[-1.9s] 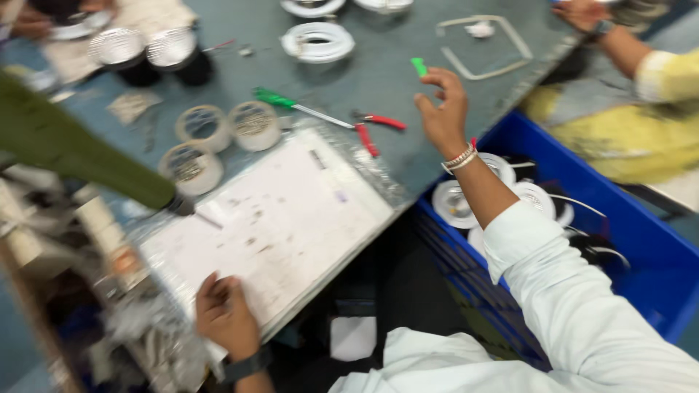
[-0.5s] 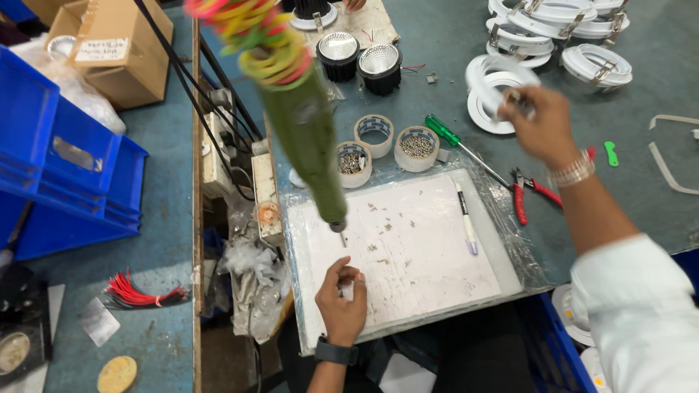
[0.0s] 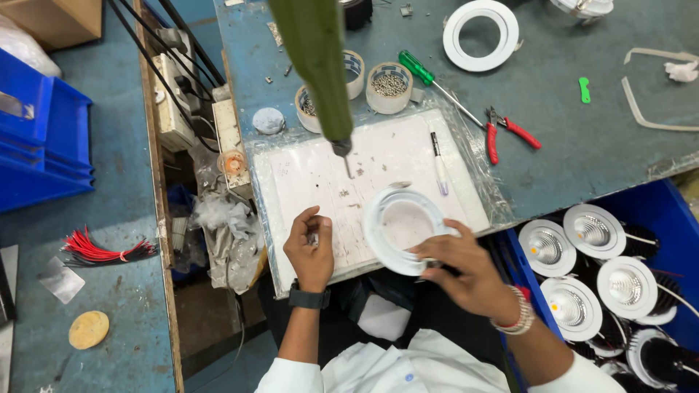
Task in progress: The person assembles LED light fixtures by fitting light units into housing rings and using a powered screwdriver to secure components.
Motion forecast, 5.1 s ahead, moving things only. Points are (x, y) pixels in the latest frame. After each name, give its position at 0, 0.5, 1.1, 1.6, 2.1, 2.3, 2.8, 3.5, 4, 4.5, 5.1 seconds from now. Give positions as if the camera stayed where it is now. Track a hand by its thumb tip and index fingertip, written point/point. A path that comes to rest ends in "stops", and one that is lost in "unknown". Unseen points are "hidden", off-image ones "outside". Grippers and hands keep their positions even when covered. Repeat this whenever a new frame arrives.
white housing ring with spring clips: (405, 230) (367, 242) (357, 242) (362, 235) (353, 230) (351, 227) (360, 230) (361, 223) (355, 208) (356, 221) (363, 235)
black finned LED light unit with wire: (356, 13) (356, 13) (356, 13) (356, 13) (356, 13) (356, 13) (356, 13) (356, 13) (385, 4) outside (550, 230)
left hand: (327, 221)/(319, 209) (321, 222)/(314, 212) (323, 228)/(314, 211) (386, 278)/(346, 208) (383, 272)/(339, 208) (381, 268)/(336, 208) (359, 252)/(332, 211) (369, 253)/(333, 207) (359, 251)/(335, 210) (356, 246)/(334, 210) (356, 265)/(334, 232)
right hand: (424, 273)/(418, 255) (375, 286)/(368, 273) (386, 256)/(386, 234) (397, 90)/(400, 80) (352, 100)/(351, 72) (381, 98)/(384, 72) (474, 102)/(492, 71) (437, 54)/(451, 31) (352, 20)/outside (416, 2)/outside (615, 201)/(525, 177)

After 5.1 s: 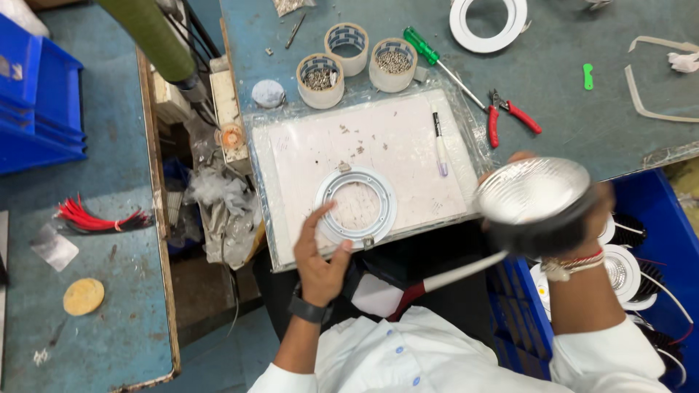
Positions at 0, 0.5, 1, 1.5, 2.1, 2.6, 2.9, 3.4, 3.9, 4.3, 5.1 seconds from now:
white housing ring with spring clips: (356, 207) (348, 207) (348, 207) (348, 207) (342, 209) (346, 209) (349, 209) (350, 206) (355, 211) stops
black finned LED light unit with wire: (537, 207) (397, 256) (443, 238) (389, 224) (355, 201) stops
green powered screwdriver with rubber bands: (151, 38) (151, 38) (151, 38) (151, 38) (151, 38) (151, 38) (151, 38) (151, 38) (151, 38) (113, 75) (391, 37)
left hand: (348, 239)/(327, 207) (408, 292)/(363, 225) (399, 298)/(364, 238) (361, 237)/(366, 196) (346, 234)/(307, 179) (356, 250)/(318, 180) (353, 244)/(323, 184) (351, 240)/(321, 185) (334, 157)/(331, 148) (351, 154)/(344, 129) (351, 167)/(354, 162)
right hand: (601, 181)/(517, 157) (428, 270)/(392, 219) (446, 276)/(444, 189) (408, 277)/(401, 179) (368, 231)/(356, 169) (364, 238)/(347, 177) (382, 234)/(367, 169) (384, 233)/(371, 177) unknown

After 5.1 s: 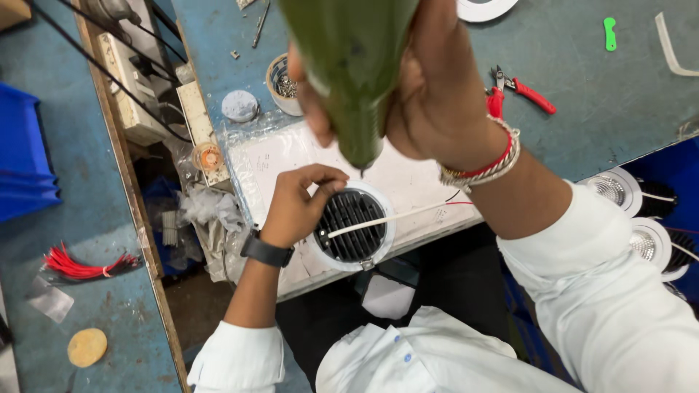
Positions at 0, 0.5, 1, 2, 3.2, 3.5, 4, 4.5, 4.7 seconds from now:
green powered screwdriver with rubber bands: (352, 60) (276, 36) (350, 54) (336, 128) (497, 87) (481, 98) (381, 243) (240, 146) (252, 123)
left hand: (340, 182)/(342, 175) (350, 191)/(342, 170) (363, 252)/(365, 173) (359, 254)/(359, 201) (293, 156)/(296, 150) (316, 255)/(315, 252) (357, 273)/(353, 275) (317, 227)/(302, 224) (339, 247)/(302, 213)
right hand: (454, 38)/(315, 75) (397, 102)/(343, 57) (421, 89)/(331, 104) (398, 162)/(341, 169) (548, 134)/(454, 95) (524, 164)/(428, 103) (408, 346)/(306, 274) (255, 262)/(199, 203) (240, 217)/(200, 184)

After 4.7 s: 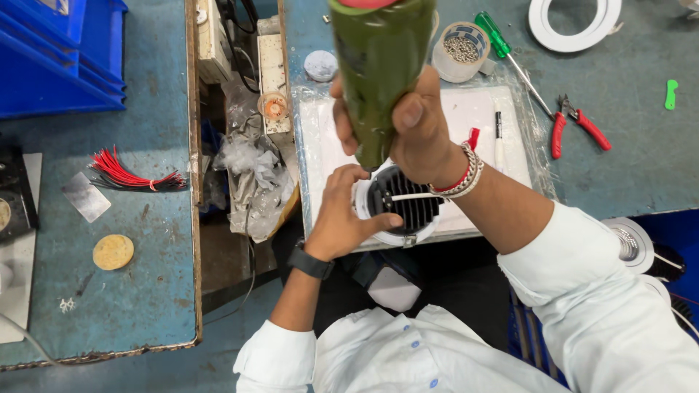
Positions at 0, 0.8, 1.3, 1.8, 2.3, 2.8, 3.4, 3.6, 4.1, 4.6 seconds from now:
white housing ring with spring clips: (398, 205) (397, 206) (395, 202) (400, 198) (401, 202) (410, 198) (411, 209) (411, 215) (403, 237) (413, 210)
black finned LED light unit with wire: (402, 201) (397, 203) (398, 200) (410, 183) (408, 189) (409, 195) (406, 210) (410, 221) (401, 236) (416, 208)
green powered screwdriver with rubber bands: (380, 66) (397, 121) (414, 115) (425, 71) (473, 75) (604, 82) outside stops
left hand: (395, 217)/(366, 178) (402, 218)/(369, 162) (402, 218)/(372, 170) (407, 209)/(372, 175) (407, 212)/(374, 178) (417, 232)/(387, 160) (431, 237)/(382, 188) (437, 254)/(383, 212) (368, 269)/(371, 251) (412, 265)/(415, 254)
right hand: (415, 117)/(339, 99) (427, 134)/(358, 103) (418, 140)/(372, 111) (455, 91)/(401, 98) (534, 75)/(450, 76) (664, 123)/(578, 87) (414, 271)/(445, 215) (413, 267)/(454, 210) (439, 257)/(402, 206) (458, 114)/(435, 90)

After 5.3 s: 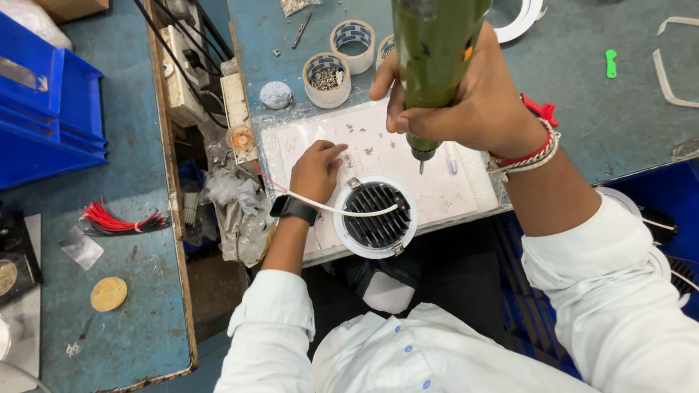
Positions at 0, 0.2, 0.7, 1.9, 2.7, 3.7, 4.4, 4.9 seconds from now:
green powered screwdriver with rubber bands: (435, 57) (444, 57) (425, 54) (385, 48) (373, 58) (372, 79) (358, 94) (366, 103)
left hand: (339, 163)/(344, 152) (346, 159)/(347, 156) (333, 263)/(332, 265) (376, 186)/(375, 180) (400, 189)/(386, 172) (390, 247)/(389, 175) (387, 249)/(387, 180) (389, 245)/(387, 183)
right hand: (399, 122)/(390, 63) (408, 121)/(402, 72) (459, 70)/(393, 46) (497, 72)/(385, 63) (468, 74)/(415, 55) (444, 85)/(368, 96) (433, 108)/(372, 114) (438, 110)/(371, 120)

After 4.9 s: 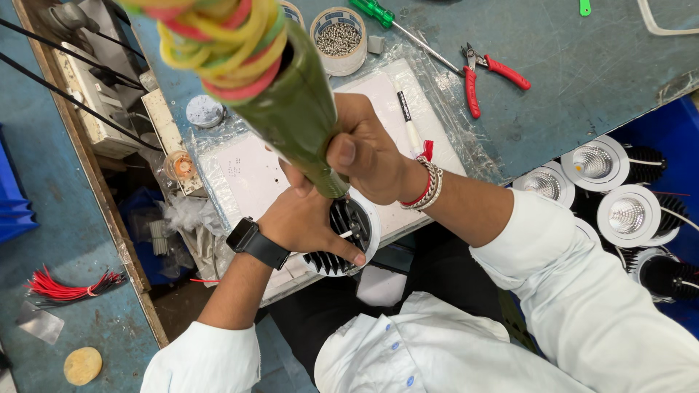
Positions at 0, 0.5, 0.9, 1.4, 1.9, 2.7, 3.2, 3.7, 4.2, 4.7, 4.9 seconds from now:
black finned LED light unit with wire: (337, 237) (337, 236) (336, 239) (327, 238) (323, 232) (335, 238) (334, 234) stops
green powered screwdriver with rubber bands: (293, 115) (305, 119) (284, 131) (212, 153) (223, 143) (101, 145) outside outside outside (132, 47) (274, 68)
left hand: (358, 262)/(346, 189) (356, 261)/(344, 185) (354, 263)/(339, 180) (326, 265)/(316, 205) (324, 253)/(319, 201) (351, 256)/(335, 205) (359, 247)/(341, 199) (363, 238)/(345, 174) (336, 183)/(343, 164) (258, 190)/(263, 180) (309, 177)/(302, 171)
right hand: (350, 152)/(287, 156) (360, 151)/(295, 159) (352, 167)/(302, 173) (252, 186)/(234, 151) (264, 185)/(240, 145) (355, 208)/(350, 194) (357, 204)/(348, 198) (354, 198)/(348, 193) (354, 161)/(351, 162) (99, 105)/(92, 43) (193, 84)/(188, 69)

